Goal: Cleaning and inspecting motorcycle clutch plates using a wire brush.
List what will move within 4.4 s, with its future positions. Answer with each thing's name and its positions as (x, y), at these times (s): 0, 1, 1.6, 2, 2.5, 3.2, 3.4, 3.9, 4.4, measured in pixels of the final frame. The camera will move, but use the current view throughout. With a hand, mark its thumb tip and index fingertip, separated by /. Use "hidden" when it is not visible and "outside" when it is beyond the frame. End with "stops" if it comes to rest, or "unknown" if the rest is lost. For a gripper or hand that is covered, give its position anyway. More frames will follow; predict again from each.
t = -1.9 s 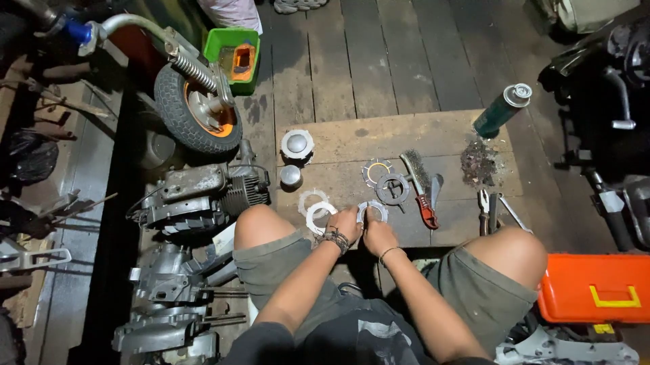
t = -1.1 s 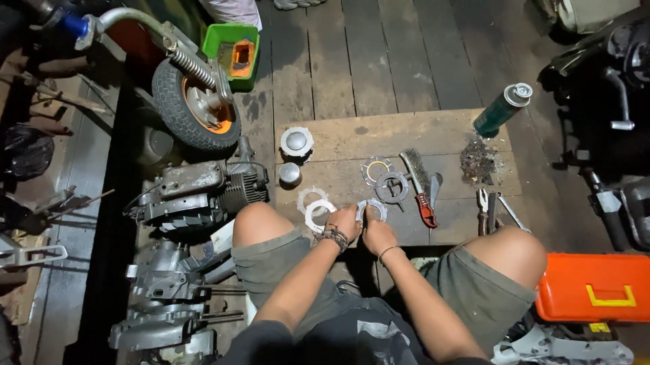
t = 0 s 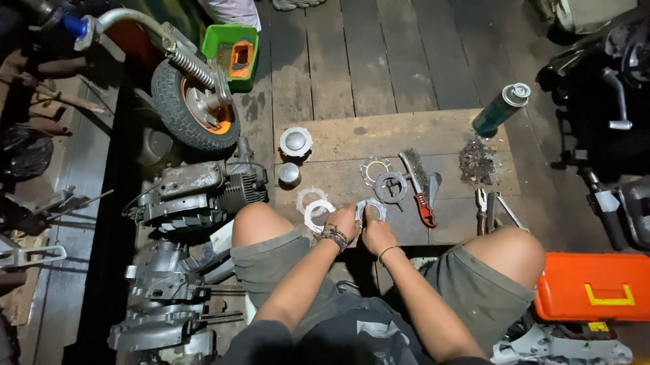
left hand: (356, 222)/(352, 213) (355, 220)/(351, 210) (355, 220)/(351, 210) (355, 220)/(351, 210) (357, 218)/(351, 211) (359, 204)/(354, 206) (359, 200)/(354, 202) (355, 208)/(351, 203) (354, 215)/(351, 204)

